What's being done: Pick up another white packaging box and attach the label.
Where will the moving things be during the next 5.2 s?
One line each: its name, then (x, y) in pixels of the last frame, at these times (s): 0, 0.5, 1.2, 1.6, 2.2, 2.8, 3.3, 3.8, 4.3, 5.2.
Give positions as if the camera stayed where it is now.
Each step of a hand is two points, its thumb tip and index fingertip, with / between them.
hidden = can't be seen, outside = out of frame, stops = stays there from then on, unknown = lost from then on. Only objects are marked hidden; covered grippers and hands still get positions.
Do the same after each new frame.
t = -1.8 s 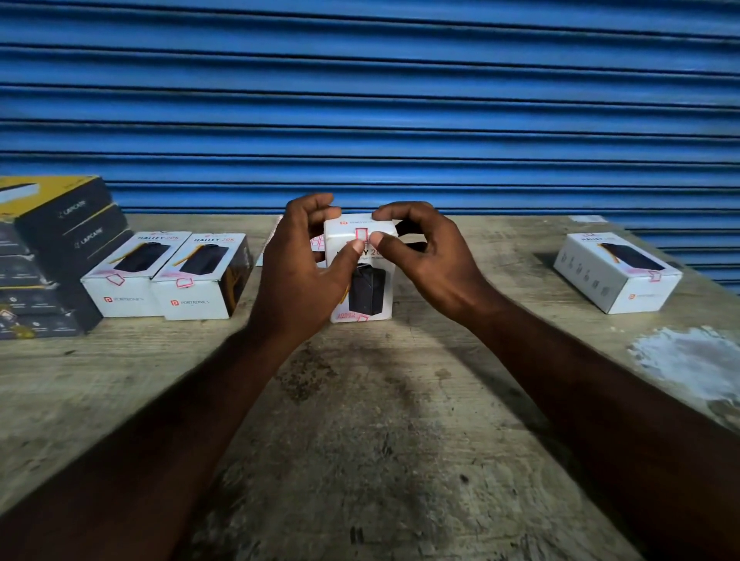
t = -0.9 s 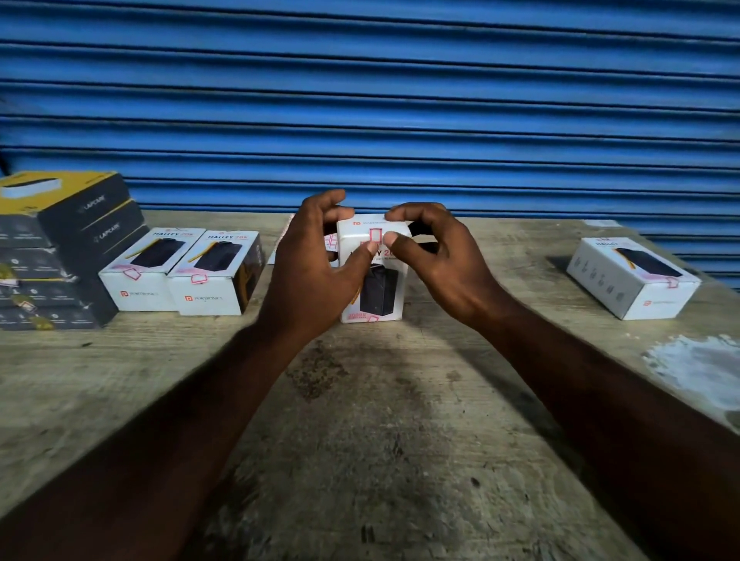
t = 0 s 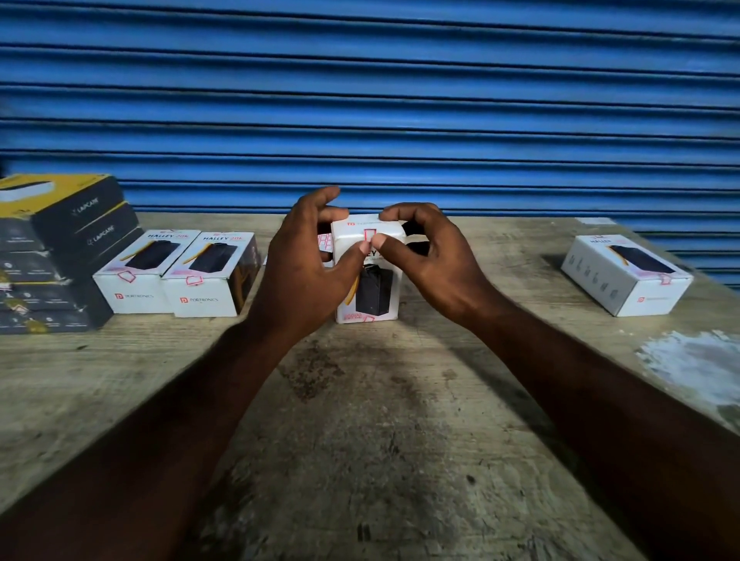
white Halley power bank box: (368, 268) (369, 268) (370, 247) (374, 240) (375, 237) (363, 234) (369, 233) (363, 234) (368, 233) (367, 224)
left hand: (366, 238)/(333, 188) (364, 254)/(344, 198) (362, 262)/(336, 196) (367, 265)/(345, 203) (363, 266)/(339, 196) (360, 241)/(321, 191) (334, 230)/(321, 197) (362, 245)/(321, 192) (333, 223)/(322, 196) (346, 215)/(338, 183)
right hand: (376, 233)/(383, 215) (374, 245)/(384, 216) (369, 256)/(382, 215) (374, 268)/(378, 218) (386, 238)/(381, 215) (380, 241)/(379, 197) (373, 250)/(394, 194) (386, 237)/(392, 197) (373, 249)/(400, 192) (371, 256)/(394, 192)

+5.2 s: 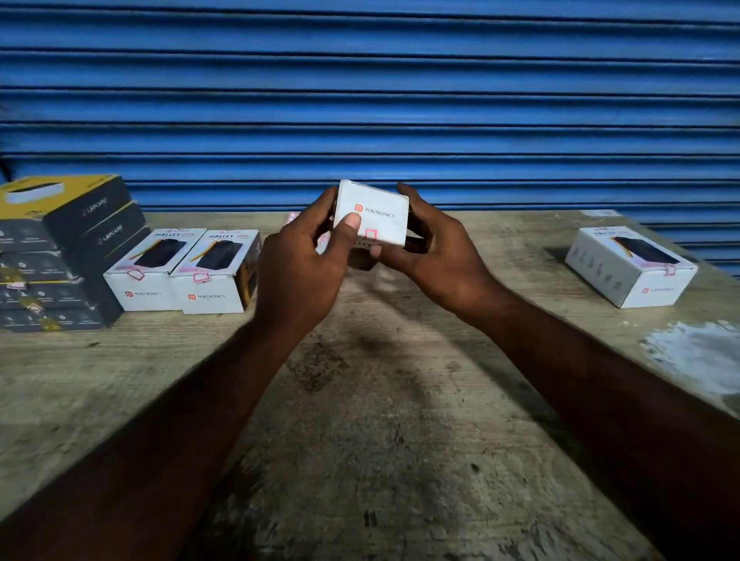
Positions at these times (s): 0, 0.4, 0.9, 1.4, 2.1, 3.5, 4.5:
white Halley power bank box: (371, 220) (379, 233) (385, 233) (379, 219) (376, 221) (379, 253) (379, 253)
left hand: (350, 211)/(341, 180) (365, 237)/(350, 196) (370, 246)/(352, 206) (362, 226)/(316, 207) (366, 237)/(328, 207) (363, 240)/(353, 196) (359, 249)/(354, 199)
right hand: (375, 252)/(398, 188) (394, 215)/(392, 190) (407, 211)/(391, 205) (407, 213)/(414, 208) (396, 235)/(423, 193) (384, 248)/(390, 203) (380, 253)/(387, 220)

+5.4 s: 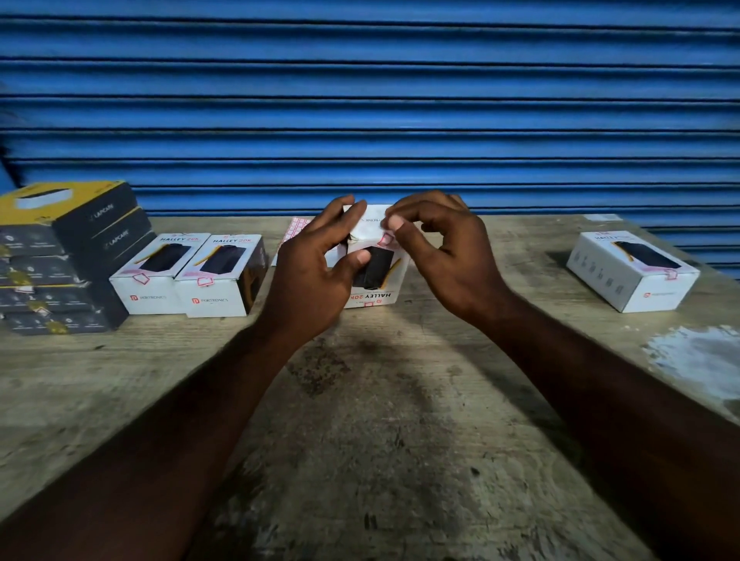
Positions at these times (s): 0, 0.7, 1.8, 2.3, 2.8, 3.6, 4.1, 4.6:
right hand: (396, 216)/(387, 221) (392, 232)/(388, 227) (393, 221)/(388, 194) (393, 228)/(385, 228) (386, 230)/(382, 225) stops

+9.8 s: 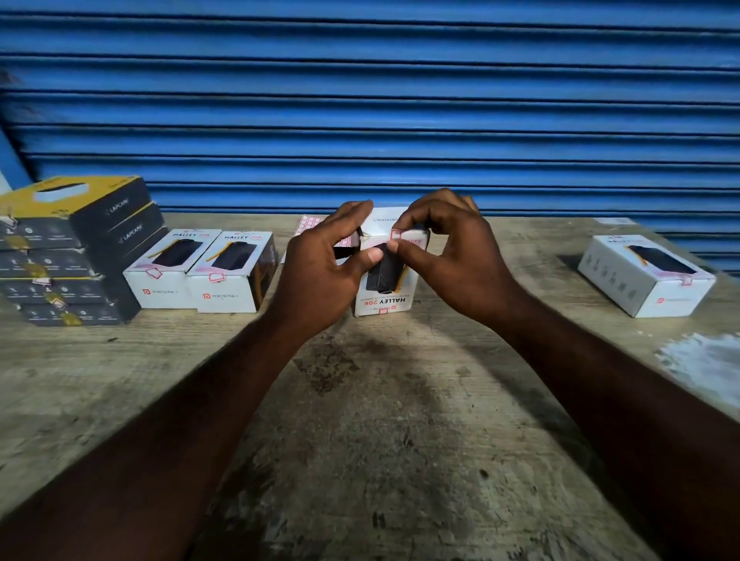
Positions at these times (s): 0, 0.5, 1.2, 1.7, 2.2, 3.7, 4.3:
right hand: (393, 239)/(397, 229) (389, 239)/(394, 226) (394, 243)/(406, 212) (398, 241)/(404, 212) (398, 247)/(396, 222) (396, 247)/(397, 225) (389, 240)/(391, 222)

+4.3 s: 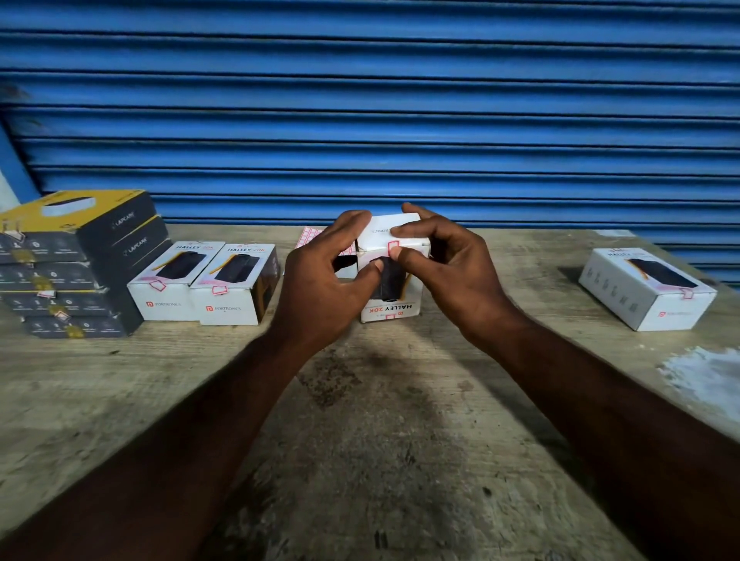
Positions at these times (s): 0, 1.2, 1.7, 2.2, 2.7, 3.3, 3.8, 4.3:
left hand: (376, 259)/(364, 211) (381, 284)/(362, 213) (390, 285)/(365, 216) (384, 265)/(352, 207) (358, 257)/(355, 219) (376, 266)/(351, 213) (390, 260)/(353, 207) (382, 262)/(350, 189)
right hand: (391, 254)/(394, 237) (408, 254)/(411, 221) (409, 254)/(406, 226) (402, 247)/(389, 231) (383, 267)/(389, 234) (394, 252)/(386, 226) (407, 248)/(391, 226) (386, 263)/(385, 230)

